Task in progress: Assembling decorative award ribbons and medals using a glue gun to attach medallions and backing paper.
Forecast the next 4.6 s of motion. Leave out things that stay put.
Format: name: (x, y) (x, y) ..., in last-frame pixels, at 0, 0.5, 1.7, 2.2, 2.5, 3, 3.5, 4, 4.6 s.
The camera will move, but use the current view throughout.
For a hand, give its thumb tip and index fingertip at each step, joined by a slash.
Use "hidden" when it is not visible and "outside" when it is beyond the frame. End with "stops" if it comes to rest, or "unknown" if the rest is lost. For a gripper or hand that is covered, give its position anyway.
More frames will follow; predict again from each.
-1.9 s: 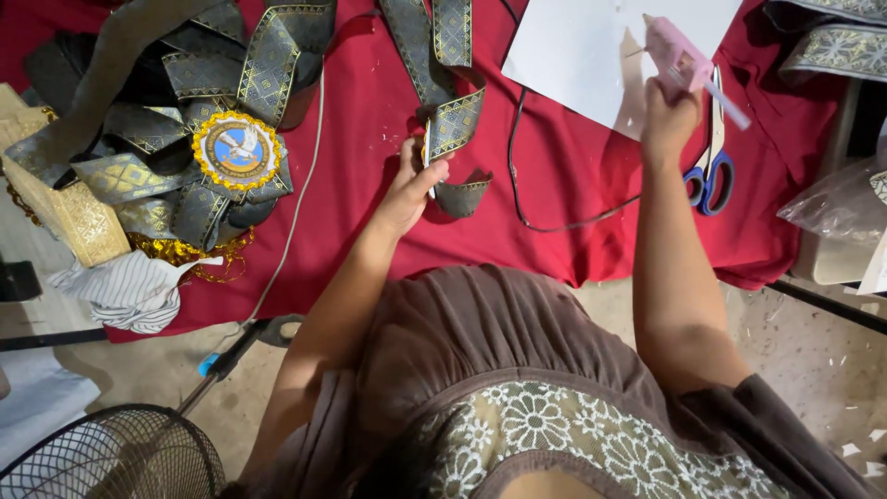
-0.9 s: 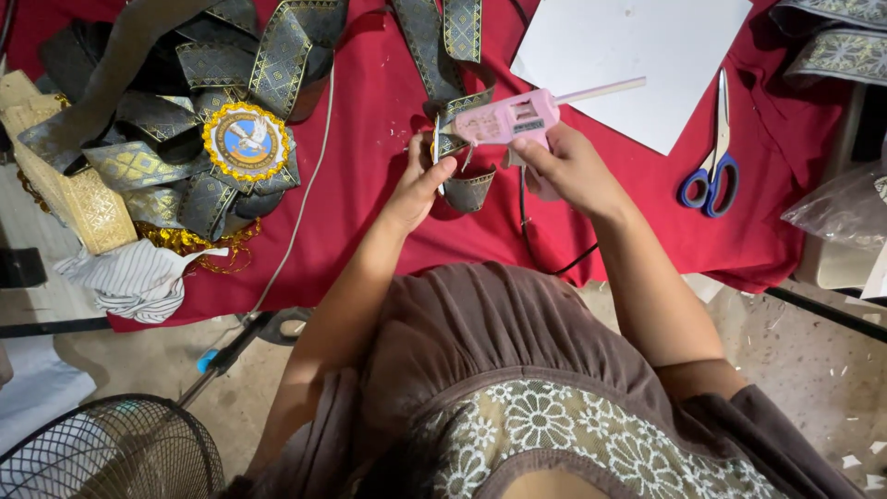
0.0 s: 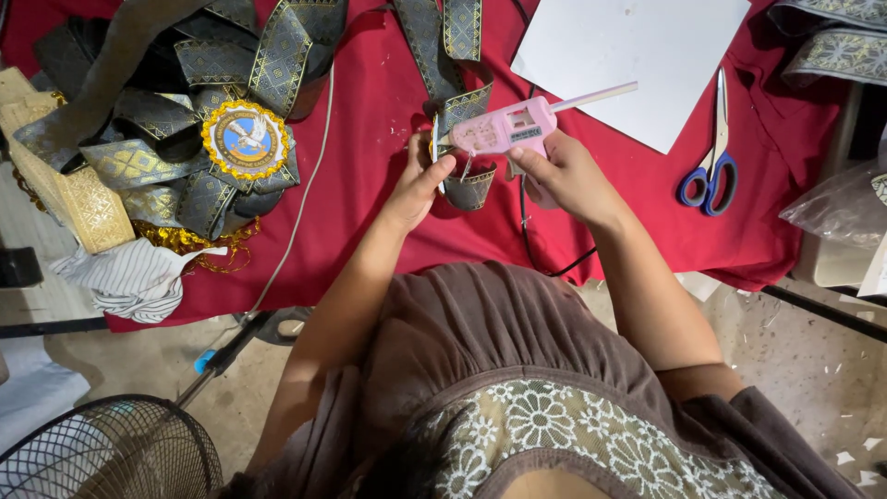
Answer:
pink glue gun: (507, 129) (505, 109) (719, 73) (707, 85) (716, 80) stops
gold-edged eagle medallion with grey ribbon: (438, 146) (439, 142) (428, 140) (429, 145) (428, 141) (414, 137) (435, 134) (452, 132) (461, 140)
left hand: (447, 161)/(436, 127) (449, 160)/(434, 121) (442, 153)/(431, 123) (441, 163)/(428, 131) (441, 160)/(427, 130) (428, 156)/(412, 126) (447, 155)/(431, 119) (467, 158)/(449, 123) (489, 167)/(438, 126)
right hand: (516, 149)/(515, 170) (514, 131)/(512, 141) (690, 99)/(693, 78) (671, 116)/(710, 100) (551, 163)/(569, 138) (522, 193)/(532, 194) (612, 160)/(602, 147) (505, 110)/(475, 112) (488, 132)/(491, 121)

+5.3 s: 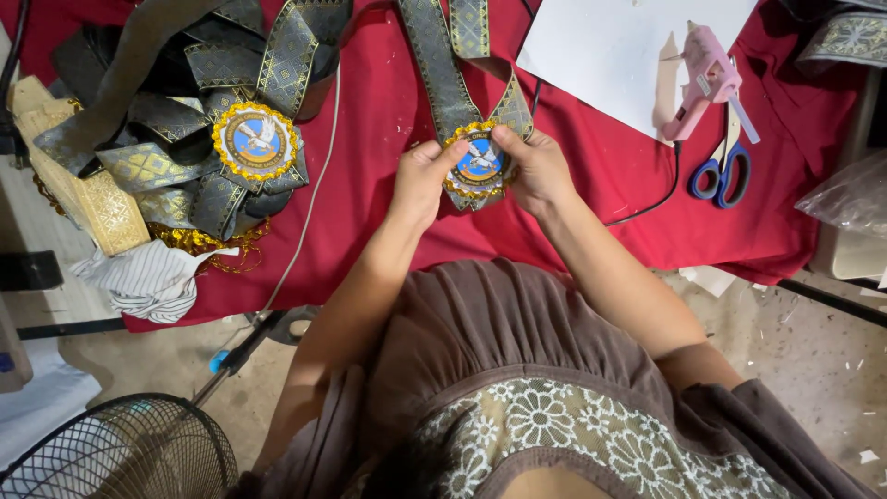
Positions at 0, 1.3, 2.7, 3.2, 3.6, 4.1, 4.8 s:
pink glue gun: (708, 73) (708, 73) (706, 71) (748, 62) (546, 132) (524, 135) (531, 133)
gold-edged eagle medallion with grey ribbon: (478, 161) (485, 131) (447, 125) (445, 125) (446, 121) stops
left hand: (460, 144)/(470, 142) (461, 138)/(472, 144) (448, 149)/(449, 154) (443, 150)/(447, 154) (447, 150)/(453, 150) (447, 147)/(460, 146) (449, 152)/(457, 154)
right hand: (501, 129)/(495, 131) (514, 96)/(496, 108) (686, 97)/(692, 96) (735, 81)/(752, 71) (564, 152)/(545, 152) (536, 155)/(527, 155) (539, 154)/(533, 158)

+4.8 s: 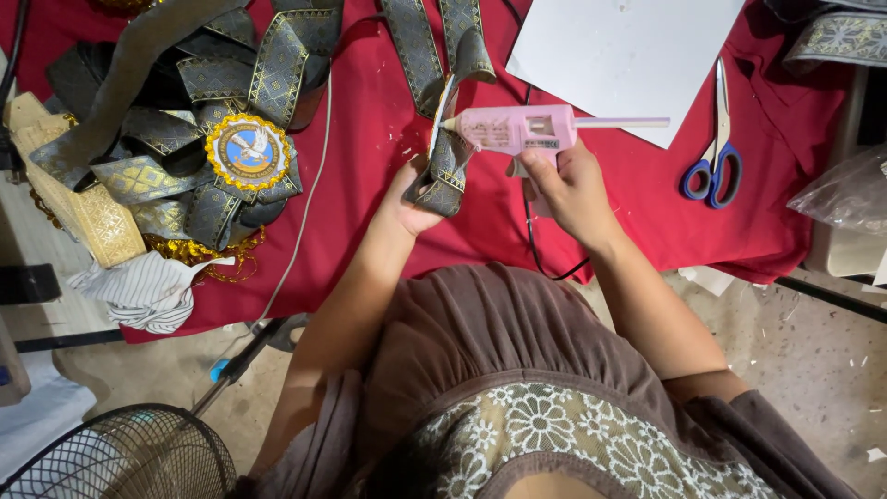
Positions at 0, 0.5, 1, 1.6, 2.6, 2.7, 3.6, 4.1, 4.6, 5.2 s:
pink glue gun: (518, 130) (643, 101) (692, 66) stops
gold-edged eagle medallion with grey ribbon: (441, 119) (435, 121) (431, 119) (426, 121) (436, 124) (433, 121) (468, 116) (463, 115) (469, 123) (485, 103)
left hand: (441, 153)/(449, 154) (435, 149)/(438, 153) (429, 145)/(433, 152) (424, 142)/(427, 150) (416, 130)/(440, 136) (417, 129)/(439, 134) (441, 140)/(440, 143) (445, 139)/(443, 141) (449, 143)/(450, 142) (456, 145)/(452, 100)
right hand: (529, 152)/(523, 156) (624, 130)/(626, 131) (669, 101)/(714, 91) (480, 153)/(496, 154) (468, 136)/(470, 152) (471, 135)/(467, 151) (481, 147)/(475, 148) (481, 151)/(474, 143) (483, 149)/(476, 143) (515, 124)/(490, 127)

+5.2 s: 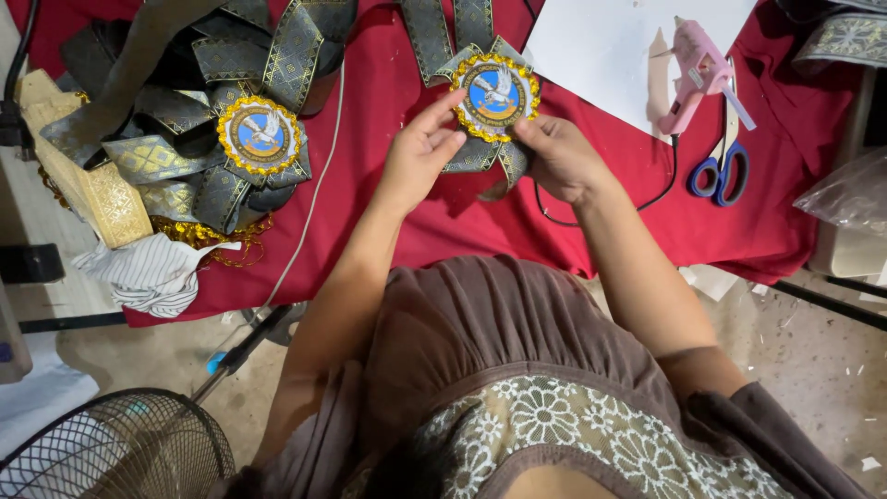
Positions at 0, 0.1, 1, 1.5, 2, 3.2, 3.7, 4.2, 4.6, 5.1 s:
pink glue gun: (700, 67) (700, 67) (705, 61) (730, 45) (588, 110) (573, 116) (720, 117) (730, 76) (722, 76) (722, 76)
gold-edged eagle medallion with grey ribbon: (493, 97) (492, 95) (476, 94) (471, 101) (485, 114) (482, 115) (479, 112) (483, 117) (478, 123) (494, 135)
left hand: (463, 139)/(461, 93) (461, 133)/(460, 91) (456, 99)/(458, 90) (456, 99)/(454, 89) (474, 113)/(476, 101) (471, 113)/(473, 102) (466, 112)/(468, 100) (467, 116)/(469, 103) (466, 120)/(471, 107) (475, 136)/(477, 124)
right hand: (523, 119)/(498, 121) (527, 123)/(505, 118) (689, 87)/(703, 79) (707, 76)/(737, 60) (594, 136)/(593, 124) (574, 146)/(588, 121) (703, 149)/(709, 118) (708, 96)/(719, 94) (686, 177)/(710, 167) (587, 88)/(546, 101)

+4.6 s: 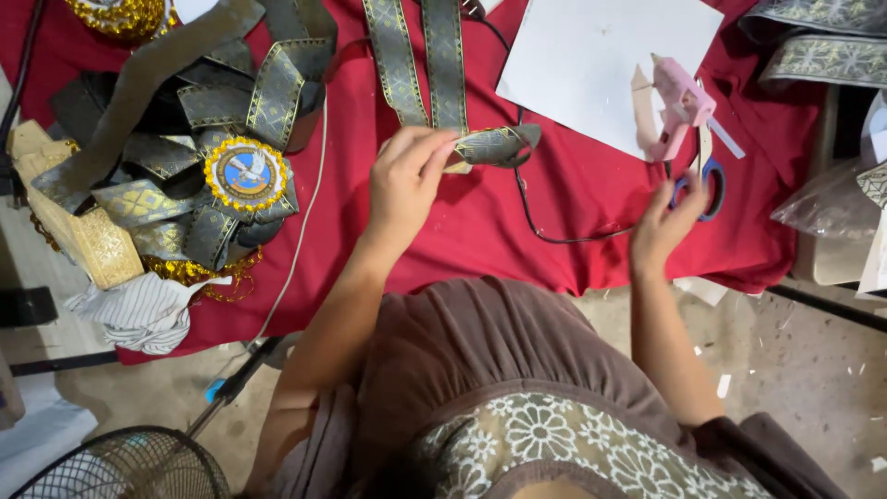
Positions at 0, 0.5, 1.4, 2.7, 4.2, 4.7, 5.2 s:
gold-edged eagle medallion with grey ribbon: (457, 143) (469, 156) (480, 149) (437, 154) (471, 191) (455, 178) (447, 141)
left hand: (445, 141)/(449, 128) (454, 155)/(455, 144) (456, 171)/(457, 171) (430, 182)/(431, 174) outside unknown
right hand: (667, 184)/(690, 173) (562, 104)/(524, 118) (510, 147)/(508, 145) (503, 195)/(502, 200) (482, 201)/(474, 207) (467, 185)/(458, 194) (460, 156)/(449, 164)

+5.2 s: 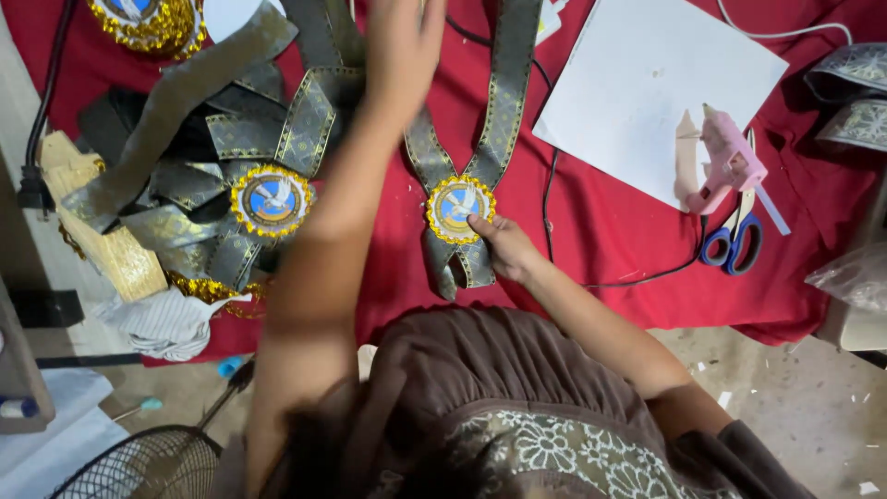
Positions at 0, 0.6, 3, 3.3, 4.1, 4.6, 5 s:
gold-edged eagle medallion with grey ribbon: (460, 208) (445, 242) (426, 263) stops
white paper circle: (233, 17) hidden hidden hidden (216, 25) (202, 40) (264, 27)
right hand: (472, 217)/(460, 221) (480, 248)/(471, 247) unknown

